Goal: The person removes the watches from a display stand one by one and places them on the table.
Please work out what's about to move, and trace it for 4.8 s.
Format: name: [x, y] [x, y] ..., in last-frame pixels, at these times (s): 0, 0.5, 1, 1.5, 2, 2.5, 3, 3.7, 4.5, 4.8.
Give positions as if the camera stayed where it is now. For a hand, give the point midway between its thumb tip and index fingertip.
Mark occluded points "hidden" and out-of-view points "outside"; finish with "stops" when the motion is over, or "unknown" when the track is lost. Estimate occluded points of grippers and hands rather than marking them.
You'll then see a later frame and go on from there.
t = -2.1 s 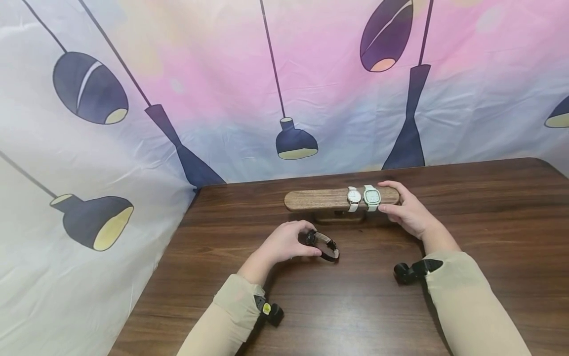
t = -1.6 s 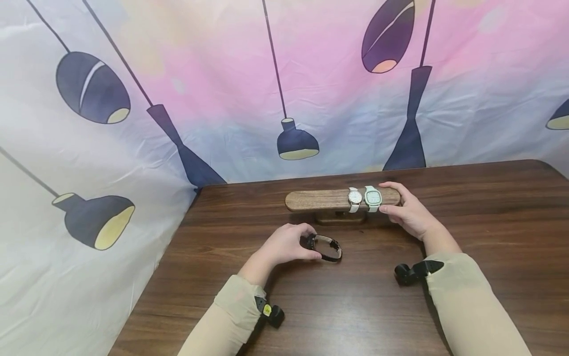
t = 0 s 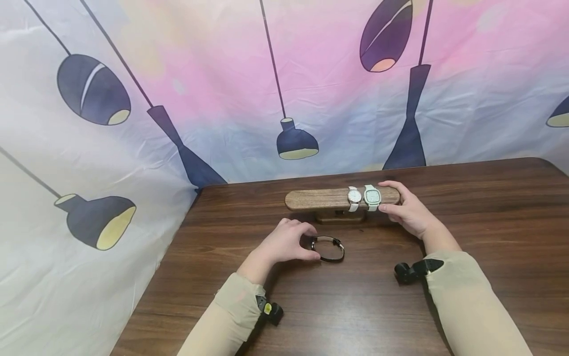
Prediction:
left hand: [311, 247] [315, 237] [324, 218] [335, 197] [341, 192] [352, 195] [353, 196] [350, 197] stops

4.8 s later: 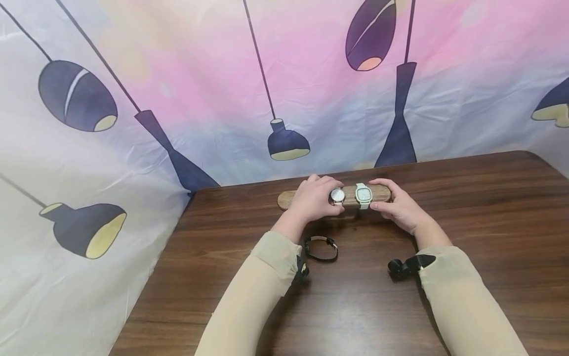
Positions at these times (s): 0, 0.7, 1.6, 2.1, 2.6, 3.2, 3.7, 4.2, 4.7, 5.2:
left hand: [337, 198] [334, 197] [331, 198] [331, 198] [331, 198] [332, 198] [329, 199] [318, 199] [300, 199] [290, 199]

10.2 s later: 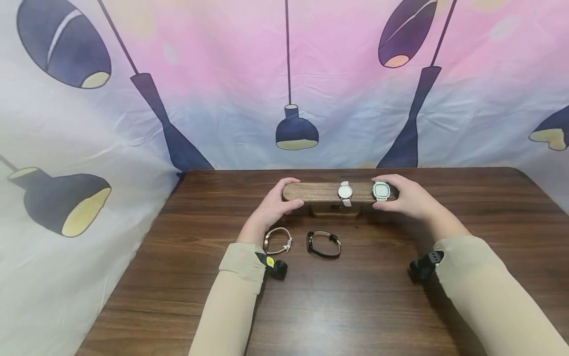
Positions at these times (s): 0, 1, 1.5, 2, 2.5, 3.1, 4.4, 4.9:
mint green square-faced watch: [381, 191] [392, 193] [403, 197] [412, 203] [415, 216] [410, 222] [378, 231] [368, 237]
right hand: [368, 193] [378, 193] [389, 198] [397, 205] [403, 217] [400, 226] [369, 232] [360, 240]

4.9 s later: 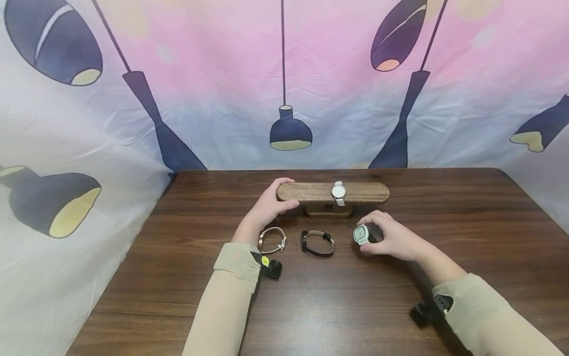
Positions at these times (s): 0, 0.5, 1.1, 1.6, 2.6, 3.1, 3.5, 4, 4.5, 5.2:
mint green square-faced watch: [361, 235] [359, 239] [353, 241] [351, 245] [359, 249] stops
right hand: [353, 238] [349, 241] [343, 242] [339, 246] [342, 232] [344, 215] [346, 203] [342, 193] [333, 193] [329, 194]

